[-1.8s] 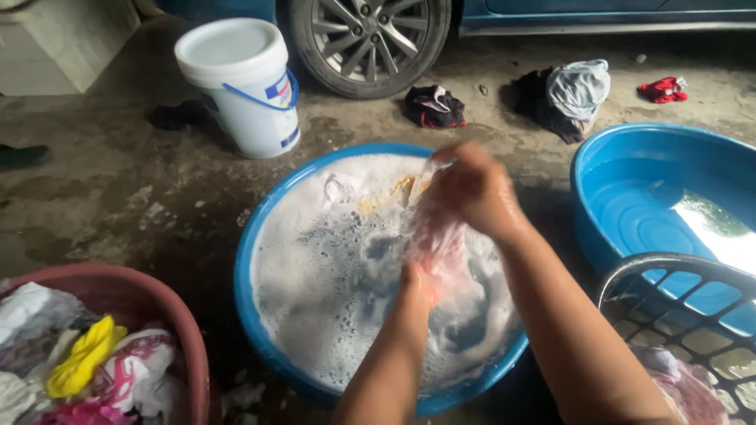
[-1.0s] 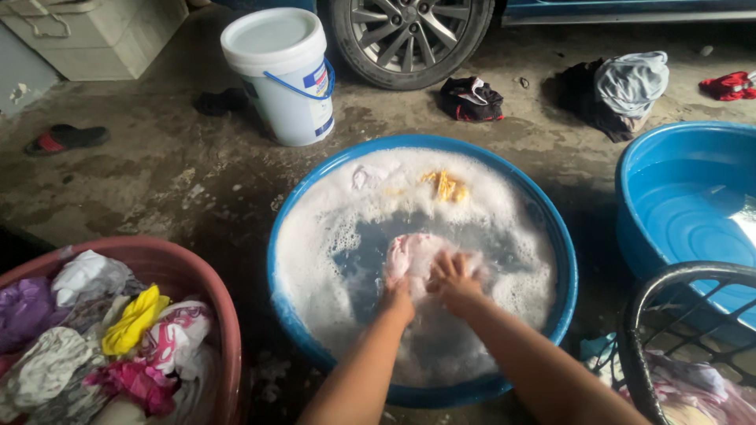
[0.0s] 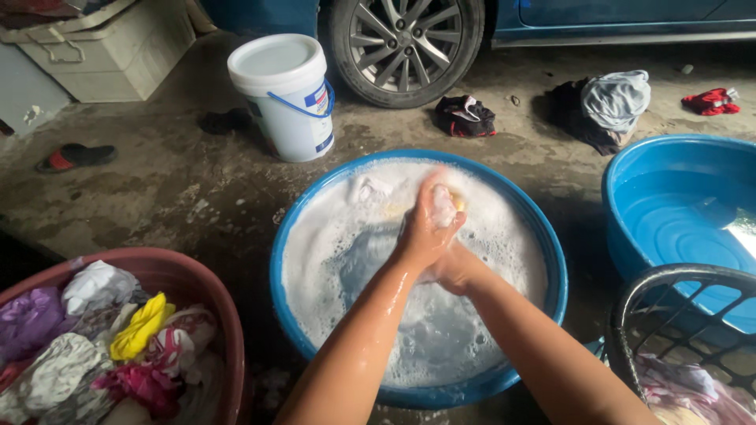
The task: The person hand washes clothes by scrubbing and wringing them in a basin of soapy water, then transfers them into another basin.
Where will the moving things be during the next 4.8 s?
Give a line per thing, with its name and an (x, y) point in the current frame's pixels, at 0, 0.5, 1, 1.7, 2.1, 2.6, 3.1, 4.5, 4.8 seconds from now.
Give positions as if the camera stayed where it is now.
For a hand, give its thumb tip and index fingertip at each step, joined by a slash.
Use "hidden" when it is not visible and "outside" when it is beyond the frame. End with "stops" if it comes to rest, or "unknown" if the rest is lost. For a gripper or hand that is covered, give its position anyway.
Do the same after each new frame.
pale pink patterned cloth: (442, 210) (394, 228) (91, 365) stops
yellow checked cloth: (457, 203) (457, 203) (444, 214) (436, 221) (415, 249) (415, 245) (412, 279) (418, 268) (411, 266)
left hand: (462, 216)/(447, 189) (412, 224)/(405, 223) (208, 268)/(200, 260) (427, 277)/(428, 265) (408, 266)/(415, 266) (429, 224)/(426, 225) (407, 310)/(393, 265) (405, 253)/(399, 230) (406, 239)/(413, 239)
right hand: (414, 265)/(410, 245) (375, 272)/(376, 250) (235, 308)/(211, 267) (443, 275)/(450, 259) (434, 207)/(430, 208) (406, 268)/(421, 250) (422, 294)/(429, 270) (434, 235)/(410, 238) (421, 253)/(420, 253)

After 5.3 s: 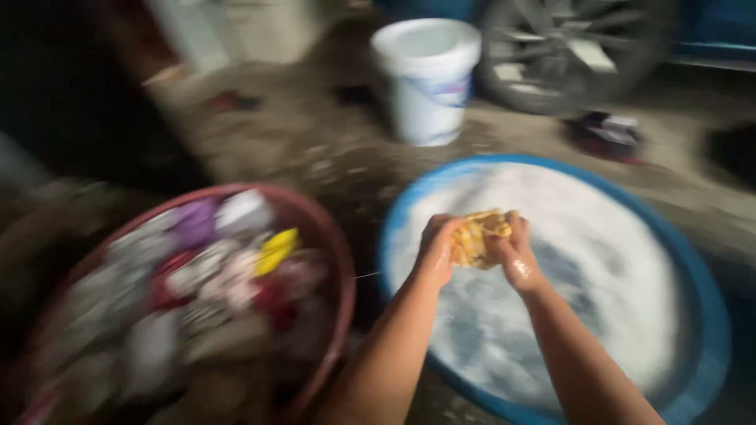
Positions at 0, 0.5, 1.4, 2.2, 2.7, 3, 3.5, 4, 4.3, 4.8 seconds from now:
yellow checked cloth: (478, 238) (235, 283) stops
small white cloth: (525, 187) (525, 187) (525, 187) (547, 256) (537, 315) (527, 329) (509, 290) (555, 278) (553, 283) (454, 248)
left hand: (451, 220)/(452, 220) (307, 237)/(303, 222) (512, 258)/(502, 249) (539, 266)/(550, 260) (514, 283)/(518, 288) (490, 331)/(477, 315) (502, 317)/(494, 292) (555, 287)/(564, 235) (551, 253)/(560, 252) (426, 226)/(436, 226)
right hand: (486, 235)/(483, 220) (335, 252)/(328, 225) (535, 257)/(541, 224) (583, 232)/(589, 215) (567, 315)/(567, 298) (513, 332)/(505, 311) (531, 302)/(520, 275) (584, 276)/(540, 253) (592, 270)/(579, 278) (481, 233)/(475, 233)

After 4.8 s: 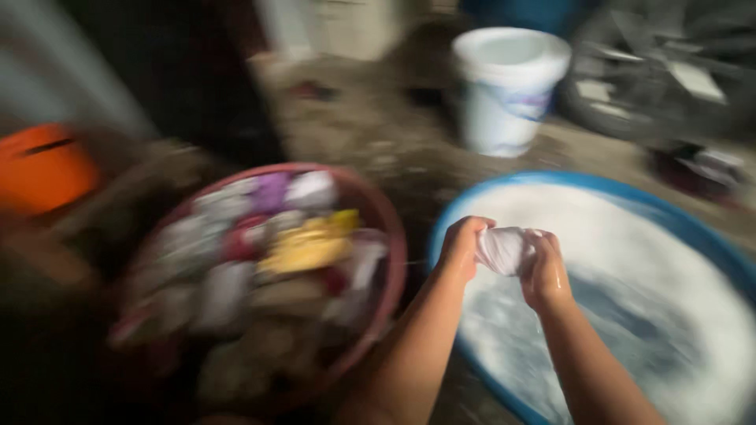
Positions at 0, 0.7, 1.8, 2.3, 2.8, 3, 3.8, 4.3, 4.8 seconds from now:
bundle of pink, red and mixed clothes: hidden hidden outside outside (733, 238) (570, 266) (557, 243) stops
tan and yellow patterned cloth: hidden hidden hidden hidden hidden hidden (532, 335) (532, 313) (532, 316)
lavender cloth: hidden hidden outside outside outside (570, 221) (506, 250) stops
left hand: (479, 225)/(489, 226) (612, 273)/(626, 259) outside outside (643, 246)/(691, 214) (544, 266)/(556, 248) (522, 302)/(523, 301) (561, 280)/(580, 297) (530, 311)/(529, 322)
right hand: (534, 237)/(527, 237) (628, 330)/(640, 283) outside outside (751, 260)/(725, 232) (590, 274)/(577, 265) (529, 305)/(542, 298) (558, 292)/(568, 305) (537, 334)/(545, 330)

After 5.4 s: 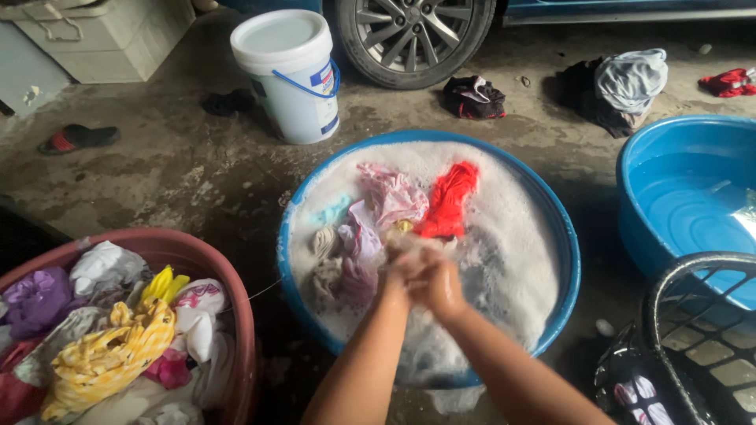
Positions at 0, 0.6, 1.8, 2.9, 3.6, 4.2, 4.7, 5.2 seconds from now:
tan and yellow patterned cloth: (413, 257) (407, 287) (410, 226) (160, 386) stops
beige cloth with dark trim: hidden hidden hidden (414, 268) (439, 275) (411, 285) (430, 235) (394, 227)
left hand: (417, 252)/(427, 257) (414, 298)/(398, 284) (422, 227)/(413, 226) (381, 297)/(385, 282) (410, 229)/(432, 226) (415, 298)/(407, 288) (425, 273)/(427, 263) (371, 227)/(392, 210)
right hand: (425, 260)/(416, 254) (412, 287)/(412, 286) (395, 266)/(394, 237) (389, 298)/(388, 281) (423, 238)/(416, 229) (426, 302)/(427, 297) (465, 174)/(460, 170) (409, 231)/(406, 206)

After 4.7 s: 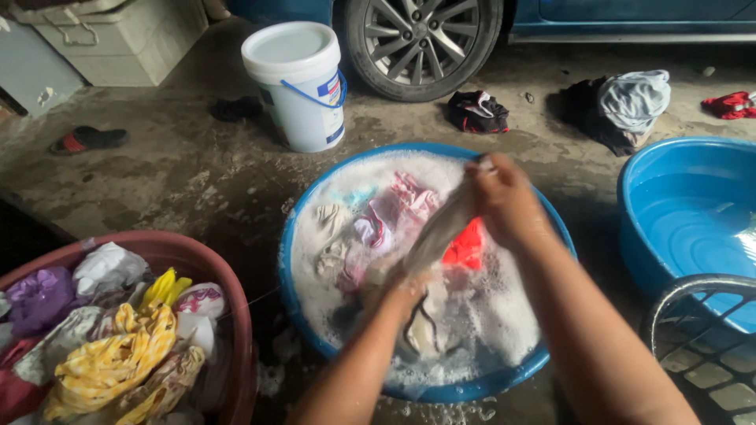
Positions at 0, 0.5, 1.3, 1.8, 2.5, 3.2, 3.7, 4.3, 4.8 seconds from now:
beige cloth with dark trim: (437, 242) (403, 234) (424, 261) (243, 264) hidden hidden hidden hidden hidden
gray-white patterned cloth: (331, 240) (331, 240) (331, 240) (331, 240) (331, 240) (420, 212) (429, 273) (413, 274) (421, 265)
left hand: (431, 280)/(434, 270) (380, 232)/(401, 216) (432, 250)/(434, 259) (218, 250)/(214, 249) (360, 280)/(360, 270) (367, 249)/(385, 236) (400, 263)/(392, 238) (431, 305)/(416, 274) (429, 240)/(428, 224)
right hand: (474, 182)/(469, 178) (418, 238)/(415, 213) (423, 272)/(432, 272) (258, 253)/(252, 234) (384, 326)/(386, 322) (455, 166)/(454, 145) (453, 260)/(464, 259) (419, 285)/(419, 275) (462, 259)/(457, 234)

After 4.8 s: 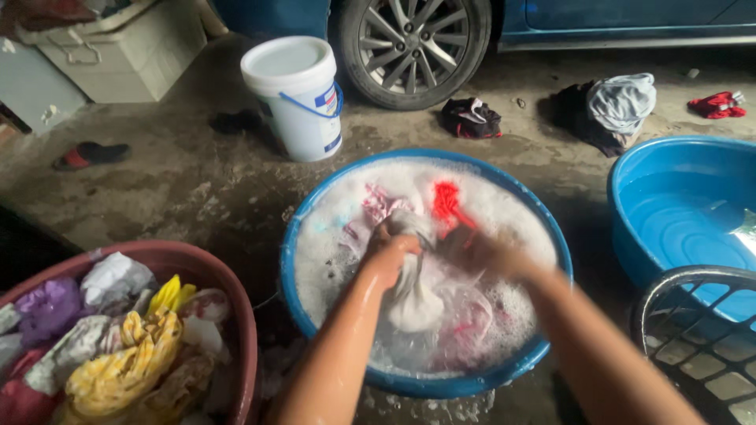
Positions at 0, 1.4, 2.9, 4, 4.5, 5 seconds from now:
gray-white patterned cloth: (411, 272) (362, 264) (101, 348) stops
lavender cloth: hidden hidden (416, 254) (425, 265) (432, 240) (290, 242)
left hand: (420, 248)/(419, 232) (334, 245)/(350, 249) (408, 231)/(420, 226) (414, 271)/(402, 257) (439, 243)/(436, 229) (287, 257)/(275, 237)
right hand: (452, 264)/(446, 241) (368, 258)/(358, 256) (413, 225)/(413, 213) (450, 236)/(447, 218) (417, 283)/(408, 270) (296, 288)/(304, 261)

